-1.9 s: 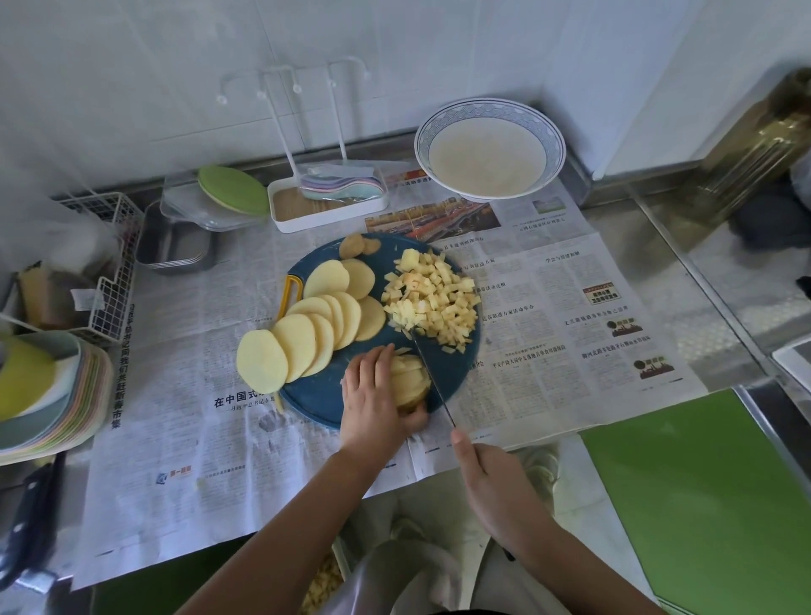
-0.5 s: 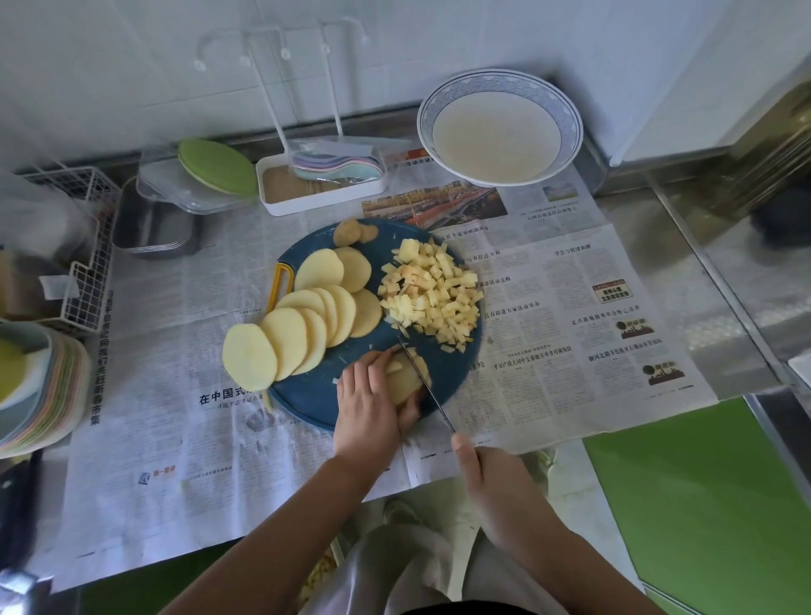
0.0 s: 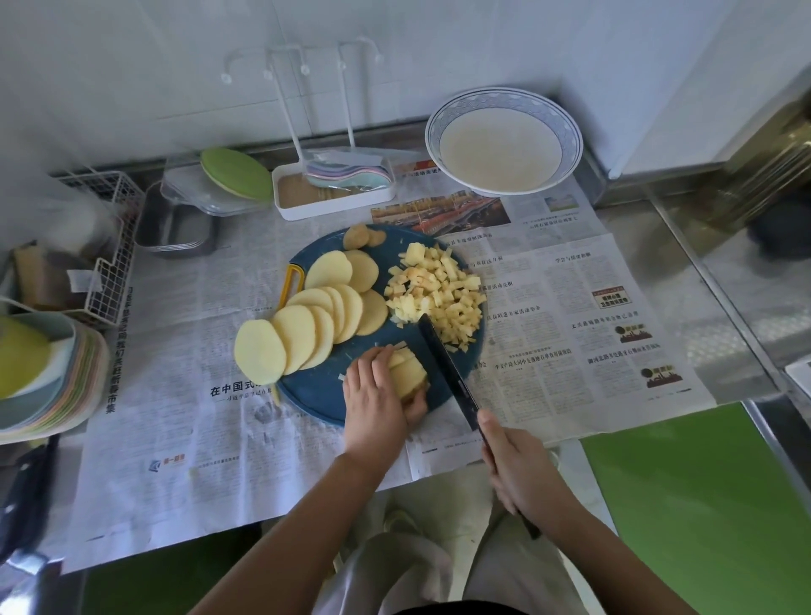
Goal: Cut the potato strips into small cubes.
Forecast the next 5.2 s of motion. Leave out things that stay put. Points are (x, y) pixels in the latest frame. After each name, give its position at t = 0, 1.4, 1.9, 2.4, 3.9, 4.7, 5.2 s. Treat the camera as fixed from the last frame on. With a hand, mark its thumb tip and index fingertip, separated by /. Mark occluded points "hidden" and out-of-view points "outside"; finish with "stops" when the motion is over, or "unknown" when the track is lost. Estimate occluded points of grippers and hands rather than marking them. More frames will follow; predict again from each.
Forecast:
black kitchen knife: (466, 406) (436, 405) (439, 415) (430, 413) (427, 423) (425, 410) (420, 418)
bunch of potato strips: (400, 373) (395, 374) (396, 376) (395, 377) (390, 380) (389, 376) (384, 382)
left hand: (421, 384)/(387, 353) (400, 375)/(381, 351) (392, 373)/(381, 356) (386, 373)/(383, 364) (368, 370)/(372, 369) (370, 368)/(373, 372) (362, 370)/(370, 376)
right hand: (477, 412)/(489, 466) (447, 401)/(450, 458) (448, 422)/(471, 478) (443, 427)/(461, 481) (438, 431)/(458, 484) (437, 418)/(450, 469) (432, 423)/(450, 486)

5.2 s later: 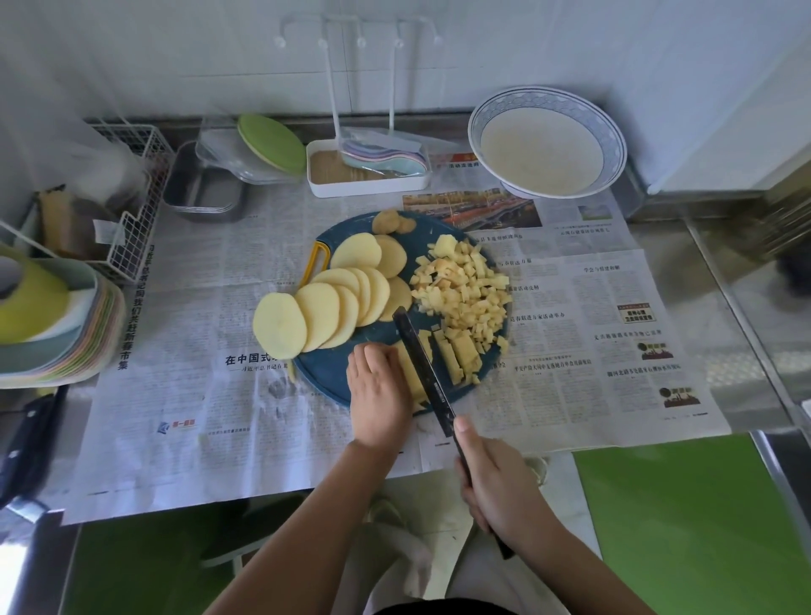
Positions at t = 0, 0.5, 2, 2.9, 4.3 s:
black kitchen knife: (442, 411) (434, 411) (452, 411) (437, 414) (457, 425)
left hand: (384, 356)/(391, 363) (383, 357)/(392, 363) (383, 353)/(388, 357) (384, 357)/(390, 360) (420, 403)/(397, 349)
right hand: (455, 417)/(466, 482) (449, 420)/(459, 479) (461, 417)/(476, 478) (444, 427)/(453, 484) (468, 430)/(474, 499)

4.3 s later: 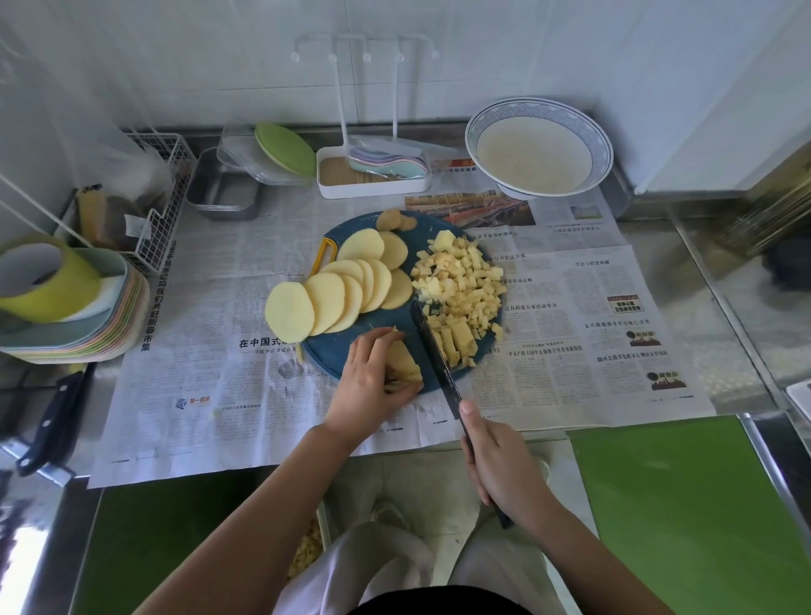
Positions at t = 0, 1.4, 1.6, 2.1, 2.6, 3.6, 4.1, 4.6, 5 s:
black kitchen knife: (451, 397) (419, 393) (418, 387) (423, 388) (432, 387) (431, 392) (430, 398) (423, 391) (418, 393)
bunch of potato strips: (399, 363) (388, 352) (388, 349) (389, 351) (394, 358) stops
left hand: (419, 383)/(398, 333) (391, 356)/(370, 340) (393, 354)/(373, 340) (401, 358)/(383, 334) (414, 377)/(383, 326) (416, 376)/(381, 329) (403, 389)/(364, 321) (401, 390)/(365, 351) (376, 344)/(365, 345)
right hand: (462, 401)/(468, 466) (426, 398)/(430, 451) (422, 396)/(425, 449) (428, 390)/(435, 447) (437, 393)/(453, 450) (439, 394)/(457, 454) (439, 399)/(449, 459) (431, 401)/(447, 463) (423, 402)/(443, 462)

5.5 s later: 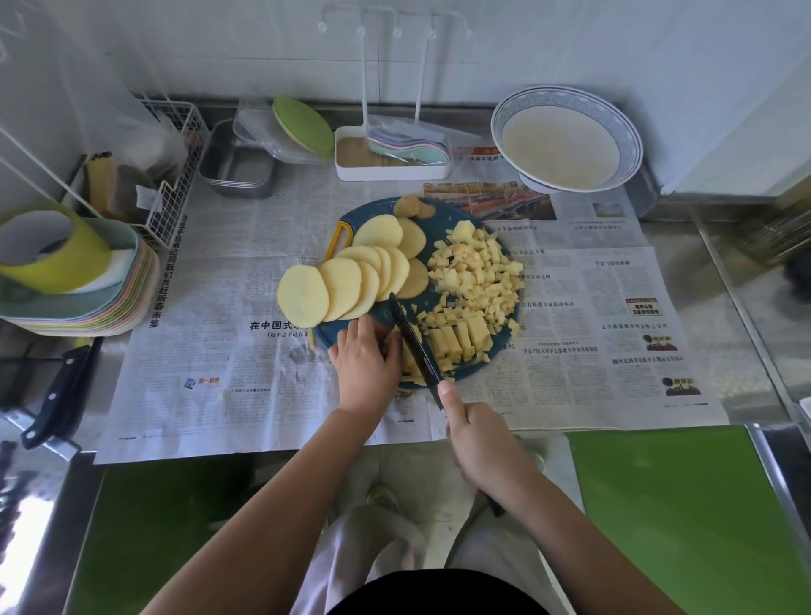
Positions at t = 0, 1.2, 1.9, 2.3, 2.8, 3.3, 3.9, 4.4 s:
black kitchen knife: (435, 384) (430, 386) (437, 391) (426, 391) (423, 392) (441, 393) (419, 389) (418, 385)
bunch of potato strips: (408, 351) (403, 346) (397, 347) stops
left hand: (389, 334)/(380, 340) (395, 336)/(387, 332) (392, 394)/(381, 376) (403, 388)/(387, 362) (409, 386)/(400, 380) (412, 383)/(402, 371) (383, 337)/(371, 345) (383, 338)/(374, 345)
right hand: (442, 380)/(460, 443) (435, 392)/(439, 451) (439, 396)/(444, 457) (428, 396)/(438, 460) (430, 400)/(441, 461) (451, 399)/(455, 466) (428, 397)/(440, 465) (428, 390)/(438, 454)

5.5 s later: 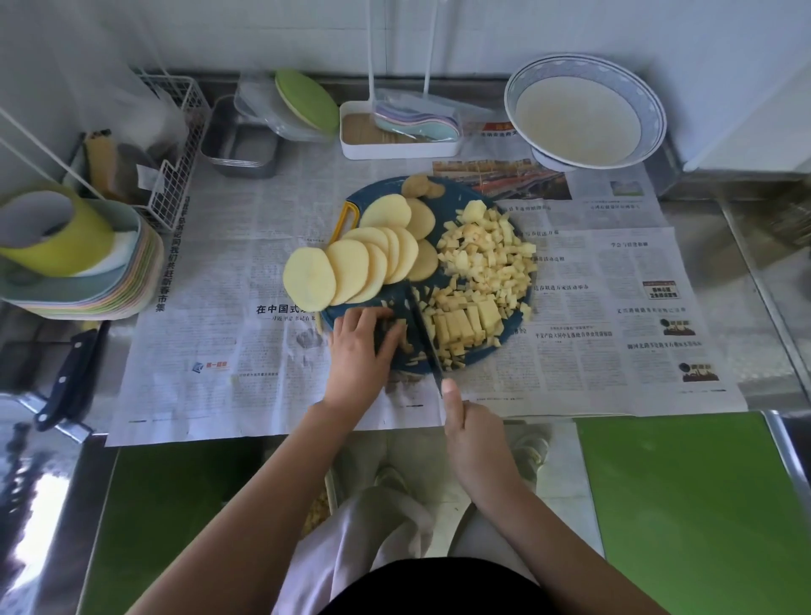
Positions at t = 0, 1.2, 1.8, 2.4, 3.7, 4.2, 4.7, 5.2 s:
black kitchen knife: (438, 374) (438, 374) (437, 376) (450, 363) (471, 362) (534, 332) (600, 334) (460, 395)
bunch of potato strips: (408, 337) (428, 330) (443, 327) (472, 323) stops
left hand: (397, 324)/(387, 315) (406, 335)/(389, 335) (413, 337)/(399, 334) (408, 336)/(401, 337) (371, 336)/(373, 323) (465, 343)/(536, 287) (437, 318)/(469, 254) (366, 294)/(322, 218)
right hand: (445, 382)/(451, 441) (452, 380)/(459, 449) (445, 379)/(452, 438) (465, 364)/(467, 426) (483, 354)/(496, 413) (518, 340)/(557, 346) (602, 353)/(636, 372) (471, 387)/(502, 439)

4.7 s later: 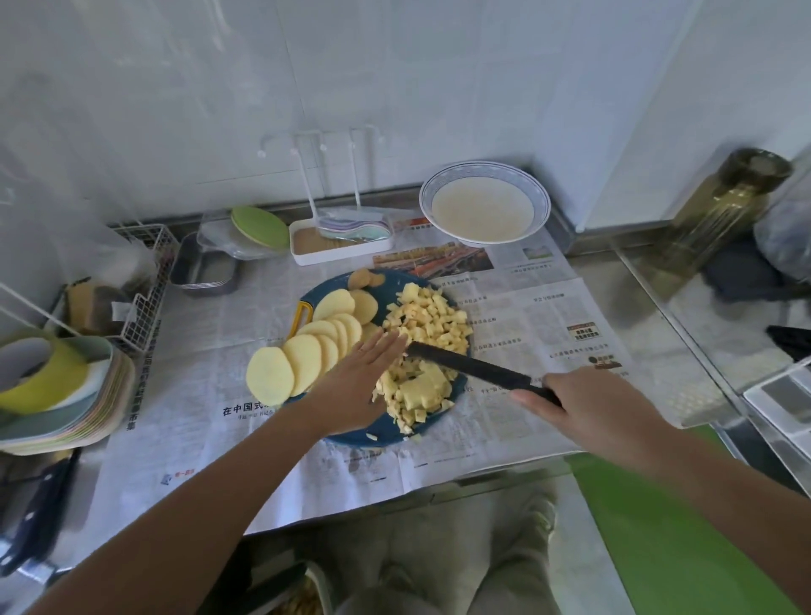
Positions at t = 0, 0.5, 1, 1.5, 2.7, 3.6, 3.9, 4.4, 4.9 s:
black kitchen knife: (513, 380) (409, 459) (425, 425) (423, 422) (423, 330) (423, 309) (425, 311) (431, 315) (438, 319)
stack of round potato slices: (270, 375) (279, 369) (280, 371) (299, 368) (300, 366) (313, 372) (305, 363) (311, 354) (311, 350)
left hand: (385, 391)/(402, 330) (320, 380)/(275, 320) (309, 400)/(256, 339) (329, 398)/(285, 333) (328, 346)/(264, 333) (333, 387)/(309, 331) (331, 377)/(303, 328) (329, 381)/(315, 314) (333, 373)/(318, 313)
right hand: (512, 396)/(555, 409) (417, 449)/(454, 496) (437, 416)/(458, 473) (432, 421)/(441, 479) (431, 341)/(446, 390) (435, 315)/(455, 358) (434, 316)/(455, 361) (439, 320)/(458, 369) (448, 326)/(467, 371)

